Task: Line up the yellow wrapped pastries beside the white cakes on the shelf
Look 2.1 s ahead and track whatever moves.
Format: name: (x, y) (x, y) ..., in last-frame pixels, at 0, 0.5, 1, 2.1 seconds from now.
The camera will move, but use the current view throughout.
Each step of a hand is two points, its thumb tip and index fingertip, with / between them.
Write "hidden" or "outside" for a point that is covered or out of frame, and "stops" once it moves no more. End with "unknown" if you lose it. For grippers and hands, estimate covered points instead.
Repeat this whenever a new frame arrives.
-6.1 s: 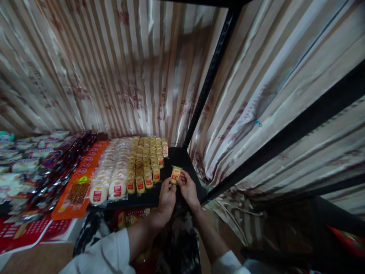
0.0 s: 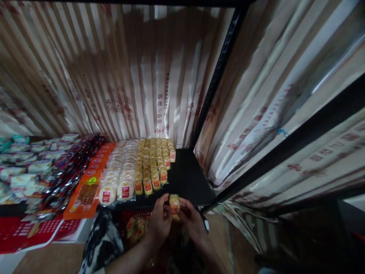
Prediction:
yellow wrapped pastry with red label: (174, 203) (180, 168) (175, 156) (171, 154)
left hand: (170, 209)/(169, 196) (181, 177)/(181, 172) (181, 166)/(179, 162) (176, 168)/(174, 164)
right hand: (175, 209)/(175, 201) (182, 172)/(182, 167) (177, 162)/(176, 157) (177, 154)/(172, 153)

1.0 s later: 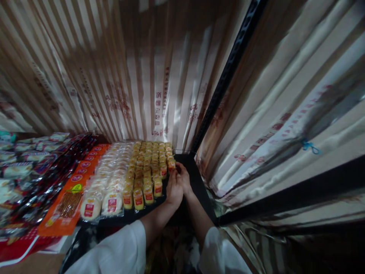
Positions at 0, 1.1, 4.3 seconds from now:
left hand: (178, 176)/(177, 171) (173, 178)/(171, 172) (128, 259)/(133, 252)
right hand: (174, 170)/(173, 164) (175, 162)/(169, 160) (133, 259)/(136, 249)

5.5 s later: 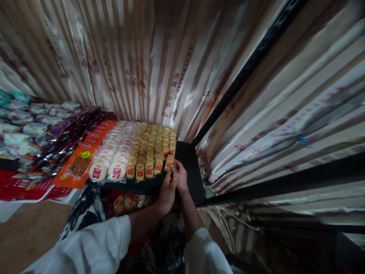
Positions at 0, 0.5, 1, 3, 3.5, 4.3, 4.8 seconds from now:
yellow wrapped pastry with red label: hidden hidden hidden hidden hidden (157, 202) (166, 198)
left hand: (174, 179)/(171, 171) (172, 172)/(169, 165) (170, 170)/(168, 165) unknown
right hand: (172, 165)/(172, 160) (168, 162)/(170, 157) (169, 164)/(168, 161) (125, 215)/(122, 213) (132, 214)/(135, 209) (159, 203)/(162, 195) (167, 199)/(167, 189)

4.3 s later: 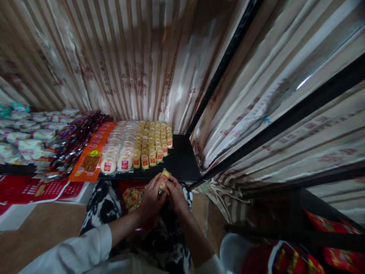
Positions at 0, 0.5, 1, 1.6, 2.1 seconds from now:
yellow wrapped pastry with red label: (164, 180) (170, 177) (178, 162) (173, 145) (172, 144)
left hand: (163, 192)/(165, 177) (163, 182)/(171, 178) (173, 171)/(175, 162) (178, 156)/(174, 151) (174, 154)/(173, 150)
right hand: (166, 180)/(167, 176) (172, 177)/(170, 171) (179, 163)/(179, 160) (173, 146)/(173, 145) (173, 146)/(173, 144)

